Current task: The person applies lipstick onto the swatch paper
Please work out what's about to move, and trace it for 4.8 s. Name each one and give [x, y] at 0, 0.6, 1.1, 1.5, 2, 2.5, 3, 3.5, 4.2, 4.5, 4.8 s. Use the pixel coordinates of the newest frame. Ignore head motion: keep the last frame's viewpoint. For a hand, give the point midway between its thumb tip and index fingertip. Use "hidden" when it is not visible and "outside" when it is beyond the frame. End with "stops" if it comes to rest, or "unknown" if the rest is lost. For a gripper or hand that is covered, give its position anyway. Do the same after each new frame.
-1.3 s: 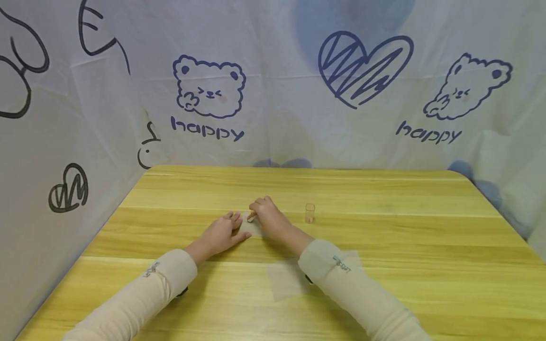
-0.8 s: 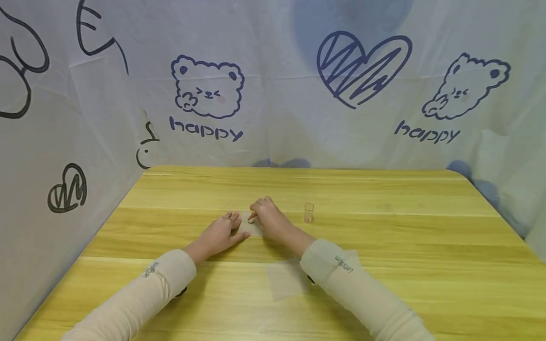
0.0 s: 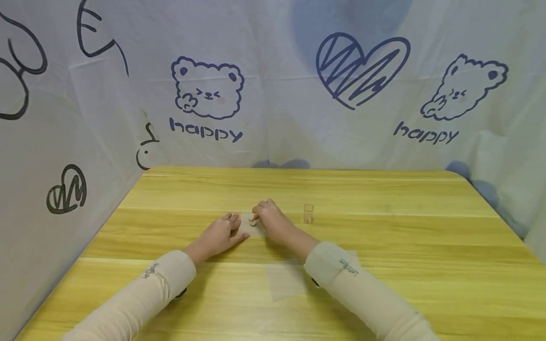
gold lipstick tube: [255, 218] [257, 219] [258, 220] [259, 221] [260, 222] [260, 222] [260, 223] [261, 223] [263, 226] stops

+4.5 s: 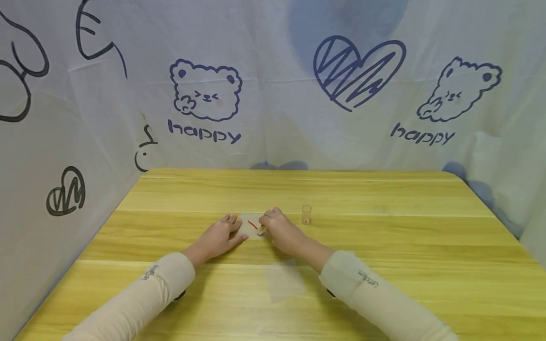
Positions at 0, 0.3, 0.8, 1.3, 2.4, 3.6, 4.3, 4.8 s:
gold lipstick tube: [262, 228] [263, 230] [264, 230] [265, 231] [276, 225] [289, 251] [287, 256] [287, 256]
right hand: [262, 223] [262, 224] [263, 225] [264, 227] [273, 223] [282, 248] [281, 254] [281, 253]

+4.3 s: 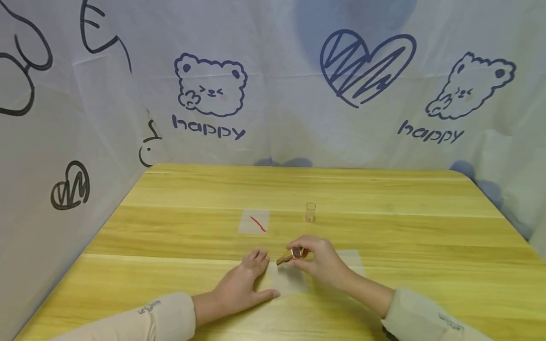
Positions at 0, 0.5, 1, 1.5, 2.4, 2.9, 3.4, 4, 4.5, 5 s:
gold lipstick tube: [291, 255] [292, 255] [290, 254] [283, 254] [276, 255] [275, 256] [276, 257] [277, 258] stops
right hand: [285, 252] [285, 251] [284, 250] [277, 251] [271, 251] [271, 251] [271, 251] [272, 253] stops

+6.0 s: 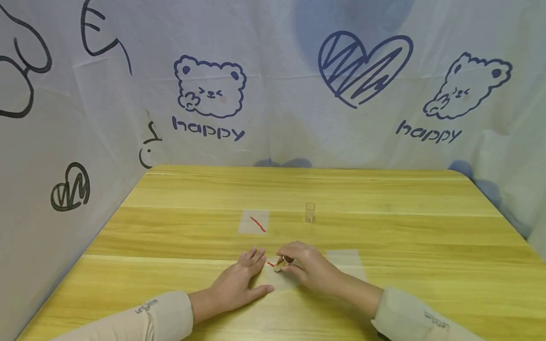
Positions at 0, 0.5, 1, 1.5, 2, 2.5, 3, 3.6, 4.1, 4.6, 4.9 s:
gold lipstick tube: [282, 262] [285, 264] [288, 266] [289, 267] [291, 267] [294, 270] [298, 272] [301, 274] [305, 276] [308, 276] [310, 277]
right hand: [278, 258] [280, 259] [282, 261] [283, 261] [286, 262] [289, 265] [292, 266] [295, 267] [298, 269] [300, 270] [303, 272]

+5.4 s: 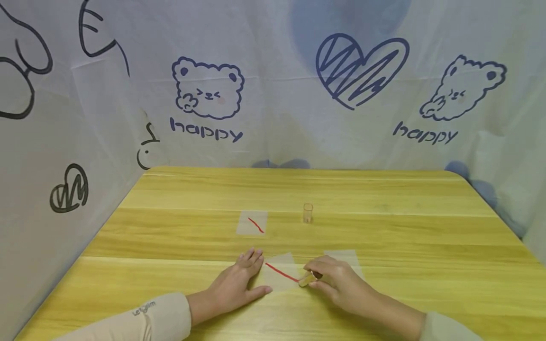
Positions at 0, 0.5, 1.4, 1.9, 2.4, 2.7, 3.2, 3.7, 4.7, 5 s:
gold lipstick tube: [311, 278] [318, 271] [335, 252] [350, 248] [351, 248] [349, 248] [349, 248] [346, 249] [341, 248] [341, 248]
left hand: [266, 267] [266, 266] [277, 246] [301, 249] [315, 253] [320, 254] [327, 258] unknown
right hand: [303, 271] [310, 265] [328, 248] [342, 243] [343, 245] [342, 245] [341, 244] [339, 244] [333, 244] [333, 244]

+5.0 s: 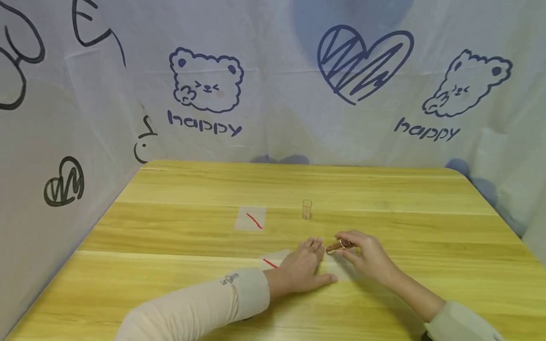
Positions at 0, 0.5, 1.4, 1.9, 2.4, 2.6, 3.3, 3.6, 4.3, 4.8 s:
gold lipstick tube: [340, 245] [340, 245] [339, 246] [340, 246] [341, 247] [342, 248] [344, 250] [345, 251] [349, 253] [352, 256]
right hand: [332, 241] [332, 241] [331, 240] [331, 241] [333, 242] [333, 242] [336, 245] [338, 246] [341, 249] [343, 250]

